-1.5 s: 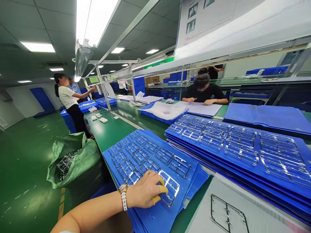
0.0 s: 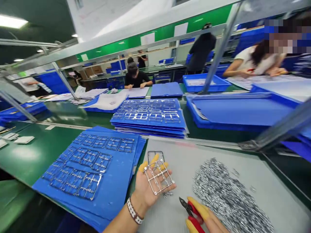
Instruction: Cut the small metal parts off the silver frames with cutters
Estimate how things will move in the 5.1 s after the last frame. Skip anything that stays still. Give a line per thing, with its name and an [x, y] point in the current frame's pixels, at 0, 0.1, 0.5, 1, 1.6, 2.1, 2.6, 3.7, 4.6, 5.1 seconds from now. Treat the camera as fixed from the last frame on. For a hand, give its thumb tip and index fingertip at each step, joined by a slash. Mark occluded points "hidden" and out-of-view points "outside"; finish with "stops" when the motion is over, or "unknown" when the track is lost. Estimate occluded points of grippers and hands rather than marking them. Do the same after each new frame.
red-handled cutters: hidden [190, 212] [172, 191] [170, 190] [177, 185] [176, 184] [180, 192] [170, 196] [189, 182] [168, 196]
silver sprue frame: [158, 176] [165, 179] [163, 180] [163, 180] [164, 182] [164, 181] [164, 181] [160, 178] [172, 174] [160, 178]
left hand: [148, 161]/[159, 158] [156, 166]/[164, 159] [157, 164]/[166, 161] [160, 168]/[166, 164] [159, 165]/[169, 164] [160, 167]/[169, 165] [156, 164]/[168, 165] [152, 163]/[163, 162] [163, 177]/[156, 158] [153, 161]/[163, 157]

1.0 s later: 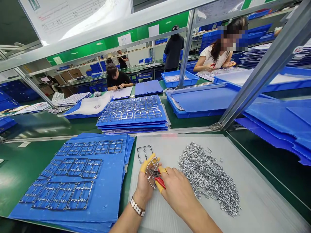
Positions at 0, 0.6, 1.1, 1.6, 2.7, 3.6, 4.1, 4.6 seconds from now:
red-handled cutters: [159, 179] [165, 173] [163, 172] [168, 179] [160, 184] [172, 167] [157, 184] [158, 176]
silver sprue frame: [153, 172] [153, 173] [153, 172] [153, 172] [150, 170] [159, 163] [149, 170] [150, 171]
left hand: [148, 161]/[154, 156] [147, 159]/[156, 156] [148, 160]/[156, 157] [145, 158]/[155, 157] [141, 158]/[151, 155] [151, 168]/[143, 153] [141, 156]/[150, 151] [146, 159]/[152, 152]
right hand: [163, 179]/[160, 172] [168, 174]/[166, 167] [167, 173]/[165, 167] [170, 180]/[169, 174] [166, 187]/[160, 174] [164, 165]/[164, 158] [157, 183]/[151, 170] [158, 176]/[157, 170]

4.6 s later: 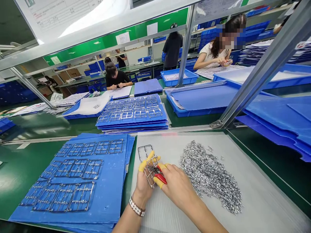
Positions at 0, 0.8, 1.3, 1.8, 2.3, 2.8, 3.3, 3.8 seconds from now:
red-handled cutters: [160, 175] [160, 175] [164, 171] [165, 171] [167, 173] [164, 175] [162, 180] [159, 180]
left hand: [147, 159]/[153, 152] [149, 161]/[153, 153] [147, 160]/[156, 155] [147, 160]/[156, 155] [143, 157]/[153, 154] [142, 158]/[152, 153] stops
right hand: [160, 176]/[159, 170] [163, 176]/[161, 170] [164, 170]/[166, 166] [167, 170]/[167, 168] [168, 174]/[169, 171] [165, 175]/[167, 172] [164, 180]/[164, 174] [161, 181]/[161, 177]

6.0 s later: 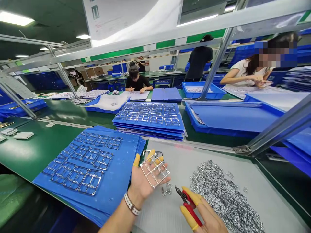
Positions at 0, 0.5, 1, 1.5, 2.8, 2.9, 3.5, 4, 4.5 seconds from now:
red-handled cutters: [188, 204] [165, 188] [165, 189] [173, 185] [174, 189] [174, 190] [167, 195] [182, 180] [153, 206]
silver sprue frame: [155, 170] [159, 176] [160, 177] [162, 180] [161, 179] [161, 178] [159, 176] [172, 184] [165, 179]
left hand: [140, 154]/[155, 151] [152, 164]/[163, 162] [155, 165]/[163, 162] [155, 165]/[166, 164] [153, 164]/[164, 164] [153, 164]/[164, 163] [150, 163]/[161, 162] [177, 197]/[171, 168] [156, 162]/[170, 164]
right hand: [184, 206]/[183, 188] [165, 187]/[164, 178] [169, 189]/[167, 180] [174, 184]/[174, 174] [179, 192]/[178, 187] [180, 194]/[179, 189] [172, 198]/[169, 189] [175, 178]/[174, 173] [159, 196]/[152, 195]

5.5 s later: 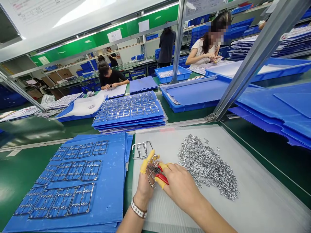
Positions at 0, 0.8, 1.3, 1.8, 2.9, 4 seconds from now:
red-handled cutters: [161, 175] [165, 169] [167, 171] [167, 171] [167, 176] [162, 183]
left hand: [148, 160]/[153, 152] [145, 158]/[157, 155] [147, 159]/[158, 156] [148, 159]/[158, 156] [144, 158]/[154, 154] [143, 159]/[152, 154]
right hand: [160, 176]/[159, 165] [166, 170]/[167, 164] [166, 171]/[168, 165] [167, 170]/[168, 165] [168, 176]/[169, 171] [165, 182]/[164, 180]

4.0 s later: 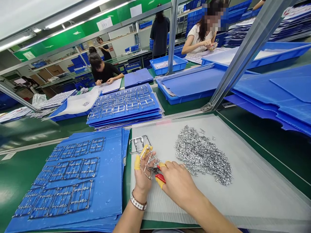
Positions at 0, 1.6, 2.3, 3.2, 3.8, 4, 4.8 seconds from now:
red-handled cutters: [159, 175] [173, 175] [165, 169] [155, 169] [154, 170] [161, 164] [162, 165]
silver sprue frame: [149, 163] [137, 140] stops
silver sprue frame: [97, 144] [95, 146] [140, 159] [145, 162] [146, 163] [147, 164] [148, 166]
left hand: [139, 154]/[148, 148] [102, 152]/[102, 134] [129, 148]/[139, 139] [138, 152]/[147, 146] [139, 153]/[147, 146] [139, 153]/[150, 147] [139, 153]/[151, 148]
right hand: [162, 174]/[161, 172] [172, 177]/[165, 165] [164, 169]/[163, 157] [158, 168]/[153, 159] [161, 170]/[155, 160] [165, 165]/[162, 160] [166, 164]/[163, 158]

